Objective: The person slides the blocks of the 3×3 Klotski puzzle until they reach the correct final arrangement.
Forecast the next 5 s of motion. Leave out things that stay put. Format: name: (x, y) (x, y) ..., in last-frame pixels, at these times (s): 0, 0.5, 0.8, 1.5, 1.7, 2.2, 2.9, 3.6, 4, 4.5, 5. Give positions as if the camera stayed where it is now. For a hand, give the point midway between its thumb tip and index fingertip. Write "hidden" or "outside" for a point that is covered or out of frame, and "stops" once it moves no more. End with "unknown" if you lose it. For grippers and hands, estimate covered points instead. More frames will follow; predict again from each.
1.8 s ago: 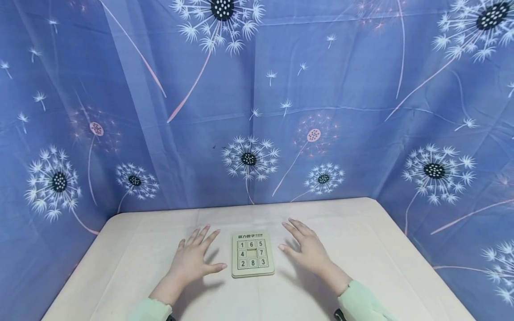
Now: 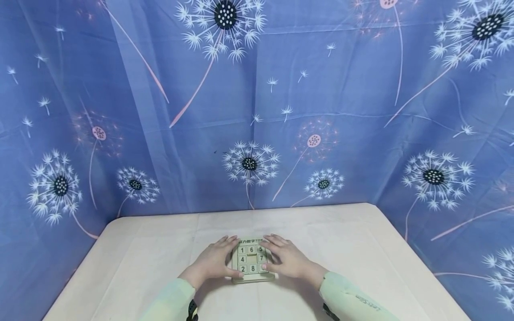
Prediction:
right hand: (264, 253) (261, 255) (260, 255) (257, 257) (256, 257) (257, 259) (257, 267) (262, 256) (256, 257) (265, 266) (266, 265)

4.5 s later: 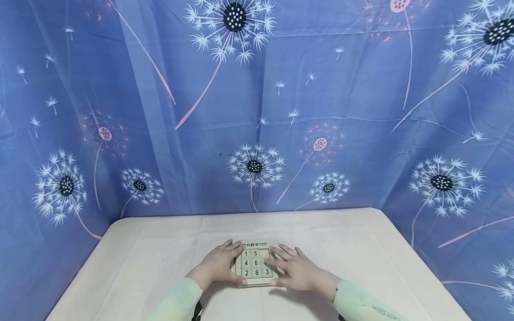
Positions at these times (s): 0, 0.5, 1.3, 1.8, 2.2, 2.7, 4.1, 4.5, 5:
right hand: (270, 270) (271, 269) (273, 279) (270, 269) (260, 281) (269, 277) (250, 272) (260, 271) (253, 283)

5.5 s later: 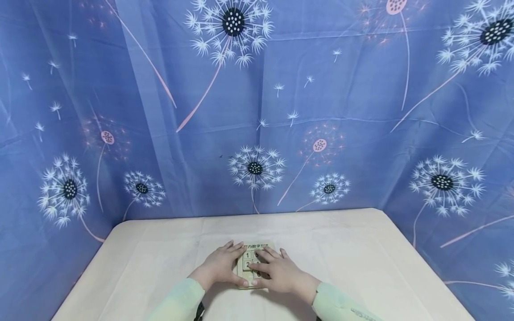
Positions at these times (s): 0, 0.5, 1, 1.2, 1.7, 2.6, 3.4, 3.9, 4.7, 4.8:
number 6 tile: (259, 275) (258, 275) (249, 275) stops
right hand: (252, 276) (262, 283) (255, 280) (261, 273) (265, 282) (265, 265) (267, 265) (264, 261) (261, 268) (261, 265)

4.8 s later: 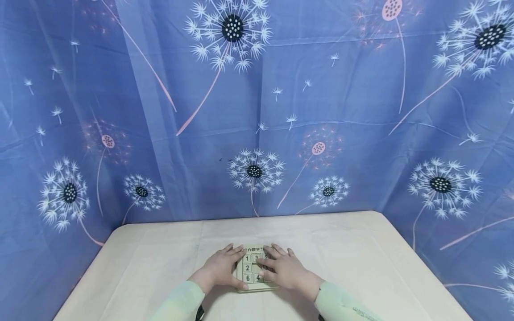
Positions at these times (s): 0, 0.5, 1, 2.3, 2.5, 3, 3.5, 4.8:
number 7 tile: hidden (266, 267) (254, 262) stops
right hand: (260, 268) (268, 275) (271, 265) (272, 268) (272, 273) (268, 279) unknown

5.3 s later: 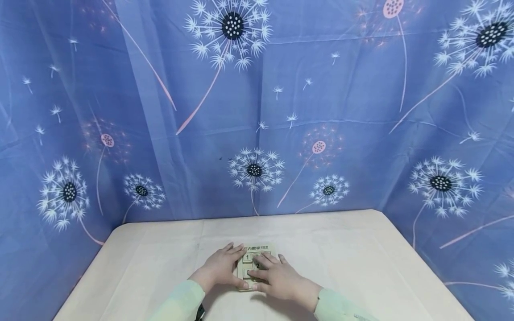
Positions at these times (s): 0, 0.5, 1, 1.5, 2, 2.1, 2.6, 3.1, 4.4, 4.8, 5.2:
number 8 tile: (269, 275) (269, 275) (269, 275) (269, 275) (268, 275) (265, 276) (258, 276) stops
number 2 tile: (256, 266) (257, 266) (257, 266) (257, 266) (257, 266) (257, 266) (257, 266) (259, 267) (268, 266) stops
right hand: (252, 282) (261, 283) (254, 278) (273, 271) (272, 281) (270, 283) (270, 279) (261, 274) (270, 260) (262, 262) (271, 274)

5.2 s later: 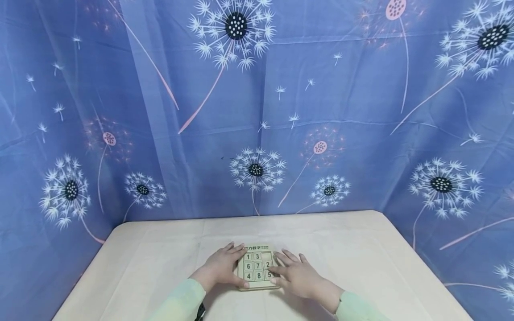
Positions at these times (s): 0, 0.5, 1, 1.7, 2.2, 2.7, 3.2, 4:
number 2 tile: (267, 265) (267, 256) (267, 256) (263, 256) (261, 256) stops
right hand: (272, 274) (269, 271) (264, 273) (262, 272) (265, 262) (270, 270) (271, 276) (273, 274)

